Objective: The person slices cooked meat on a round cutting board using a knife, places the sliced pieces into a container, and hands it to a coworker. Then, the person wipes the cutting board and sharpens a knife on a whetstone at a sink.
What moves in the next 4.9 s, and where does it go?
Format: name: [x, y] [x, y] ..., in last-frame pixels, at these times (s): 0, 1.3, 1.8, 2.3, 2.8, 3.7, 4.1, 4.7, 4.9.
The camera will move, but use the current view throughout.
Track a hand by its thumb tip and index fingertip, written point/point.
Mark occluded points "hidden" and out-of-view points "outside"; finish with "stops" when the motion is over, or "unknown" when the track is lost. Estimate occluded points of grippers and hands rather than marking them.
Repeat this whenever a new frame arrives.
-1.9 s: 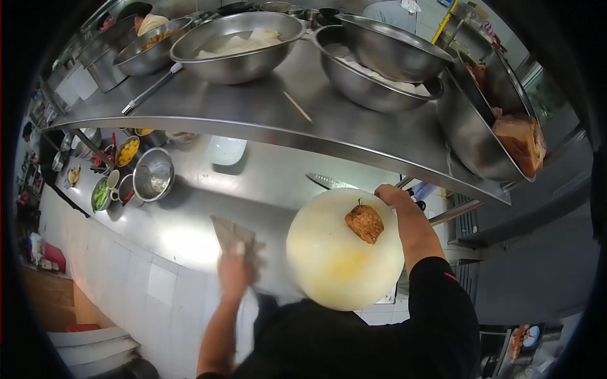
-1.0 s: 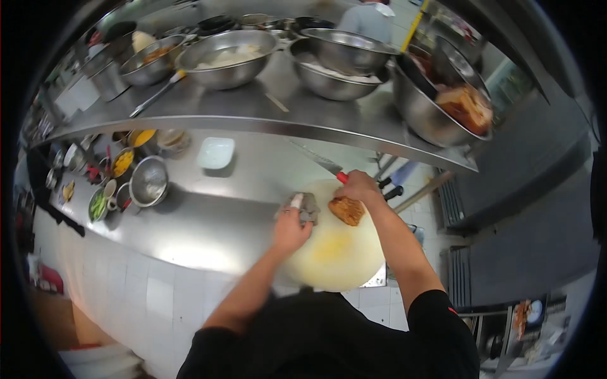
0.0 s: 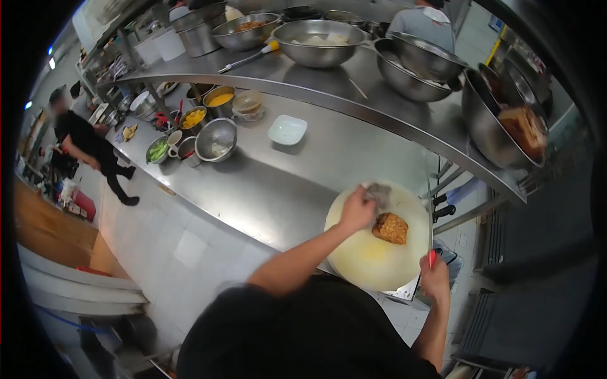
red-handled chef's knife: [431, 235] [366, 232] [401, 254] [415, 249] [423, 256] [415, 243] [438, 227] [416, 246] [419, 247]
grey cleaning cloth: [376, 195] [296, 214] [239, 180] [239, 180] [239, 180] [239, 180] [248, 184] [306, 223] [335, 202]
white square dish: [287, 131] [287, 131] [285, 127] [294, 166] [292, 181] stops
roast pork belly: [390, 228] [390, 228] [390, 228] [390, 228] [399, 230] [371, 230] stops
left hand: [373, 199]/[370, 182] [301, 224]/[312, 216] [276, 130]/[262, 127] [286, 176]/[276, 171] [395, 232]/[403, 205] [322, 193]/[310, 171] [253, 188]/[250, 176] [308, 227]/[304, 219] [344, 207]/[338, 205]
right hand: [424, 257]/[425, 261] [363, 277]/[372, 270] [379, 278]/[382, 275] [400, 278]/[396, 278] [420, 286]/[417, 284] [423, 274]/[429, 264] [435, 254]/[439, 250] [415, 280]/[422, 273] [423, 275]/[428, 265]

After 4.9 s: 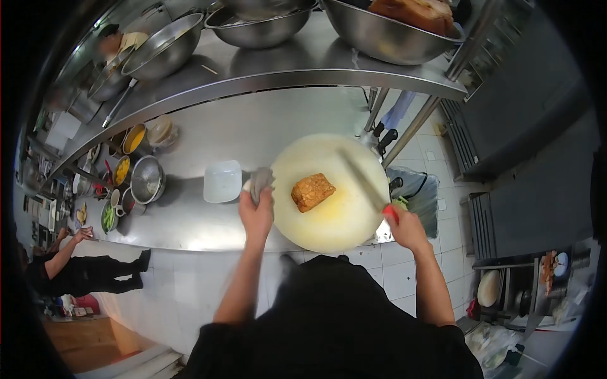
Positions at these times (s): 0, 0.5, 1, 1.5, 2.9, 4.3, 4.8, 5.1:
red-handled chef's knife: [370, 188] [396, 199] [373, 188] [364, 190] [352, 219] [318, 191] [345, 221] [346, 224]
grey cleaning cloth: [260, 183] [390, 152] [374, 199] [164, 202] [196, 229] stops
roast pork belly: [313, 192] [313, 192] [313, 192] [313, 192] [331, 203] stops
left hand: [267, 185]/[263, 185] [395, 160]/[377, 129] [356, 173]/[377, 168] [167, 198]/[164, 195] [322, 215]/[311, 199] [322, 215]/[310, 203] stops
right hand: [387, 214]/[390, 201] [396, 221]/[396, 215] [388, 223]/[378, 234] [382, 229]/[381, 230] [385, 258]/[386, 244] [346, 216]/[352, 210] [378, 253]/[385, 247] [383, 258]/[387, 251]

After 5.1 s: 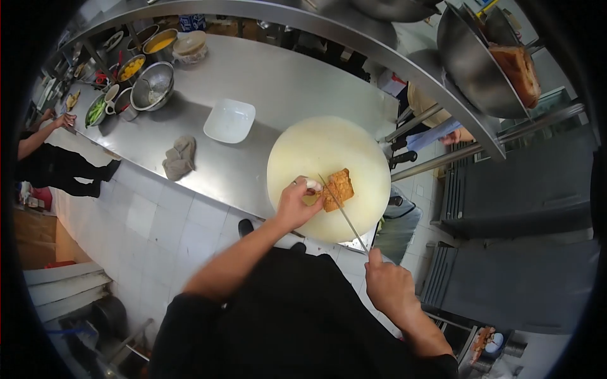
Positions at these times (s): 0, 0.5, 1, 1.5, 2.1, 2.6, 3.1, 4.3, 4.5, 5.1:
red-handled chef's knife: [347, 219] [334, 200] [365, 207] [367, 202] [362, 201] [354, 209] [406, 239] [346, 214] [367, 209] [393, 221]
roast pork belly: [335, 190] [336, 189] [340, 191] [343, 186] [344, 186] [343, 188] [339, 194] [342, 193] [342, 193] [369, 194]
left hand: [320, 195]/[318, 183] [321, 195]/[318, 186] [334, 193]/[336, 175] [340, 187]/[340, 174] [341, 187]/[339, 175] [336, 190]/[334, 177] [328, 214]/[323, 181] [306, 216]/[301, 181] [319, 209]/[320, 175] [365, 203]/[373, 187]
right hand: [370, 266]/[376, 262] [348, 237]/[355, 234] [383, 247]/[392, 243] [388, 239]/[395, 235] [378, 233]/[384, 229] [369, 248]/[375, 242] [410, 277]/[414, 276] [362, 260]/[369, 255] [374, 252]/[381, 248] [391, 258]/[396, 259]

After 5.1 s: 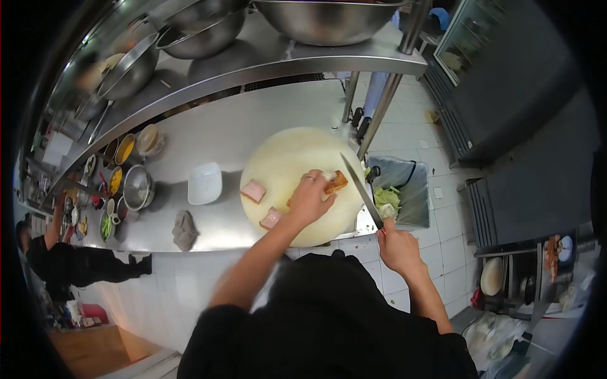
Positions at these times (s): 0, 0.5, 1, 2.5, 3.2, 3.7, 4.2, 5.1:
red-handled chef's knife: [364, 195] [361, 197] [346, 179] [329, 183] [340, 200] [336, 216] [329, 210] [323, 209]
left hand: [332, 193]/[329, 175] [328, 184]/[329, 172] [324, 182]/[322, 170] [321, 187]/[319, 178] [295, 215]/[296, 189] [318, 222]/[307, 203] [315, 219]/[304, 207] [299, 223]/[291, 206]
right hand: [380, 231]/[388, 229] [388, 227]/[391, 222] [371, 208]/[379, 205] [351, 211]/[358, 207] [360, 239]/[367, 235] [366, 247]/[372, 240] [360, 239]/[366, 232] [349, 238]/[357, 232]

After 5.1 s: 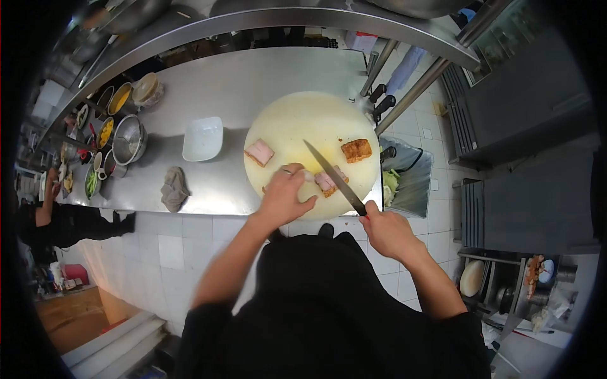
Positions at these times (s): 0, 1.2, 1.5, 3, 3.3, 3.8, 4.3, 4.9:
red-handled chef's knife: [340, 183] [329, 195] [320, 185] [291, 184] [287, 179] [281, 181] [297, 149] [303, 110]
left hand: [311, 194]/[305, 175] [306, 196]/[302, 175] [305, 195]/[300, 175] [266, 187]/[266, 167] [262, 185]/[258, 167] [259, 187]/[255, 169] [259, 187]/[254, 165] [286, 171]/[287, 155]
right hand: [363, 219]/[372, 213] [355, 230]/[364, 224] [341, 217]/[349, 212] [303, 218]/[312, 214] [299, 216]/[309, 210] [292, 217]/[303, 211] [307, 191]/[315, 177] [347, 116]/[335, 102]

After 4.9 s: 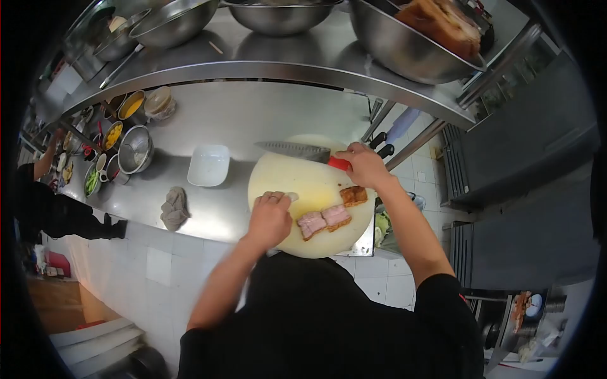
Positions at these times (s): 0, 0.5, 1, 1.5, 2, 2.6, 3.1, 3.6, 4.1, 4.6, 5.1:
white square dish: [209, 166] [209, 166] [209, 166] [209, 166] [209, 166] [209, 166] [209, 166] [209, 166] [209, 166] [207, 165] [188, 167]
roast pork belly: [353, 196] [355, 188] [338, 213] [316, 216] [313, 218] [270, 205] [205, 161] [208, 165] [209, 167] [210, 167] [191, 168]
left hand: [288, 211]/[291, 196] [352, 200]/[346, 178] [332, 224]/[330, 206] [319, 230]/[313, 204] [309, 233]/[301, 206] [271, 227]/[251, 194] [199, 170]/[195, 152] [199, 175]/[196, 164] [200, 173]/[196, 161] [142, 242]/[136, 236] [183, 356]/[187, 359]
right hand: [349, 164]/[339, 150] [368, 197]/[361, 175] [351, 223]/[341, 199] [329, 225]/[323, 195] [320, 226]/[317, 196] [279, 218]/[271, 184] [206, 172]/[204, 157] [206, 175]/[207, 158] [208, 167]/[209, 152] [212, 172]/[218, 176] [191, 175]/[195, 177]

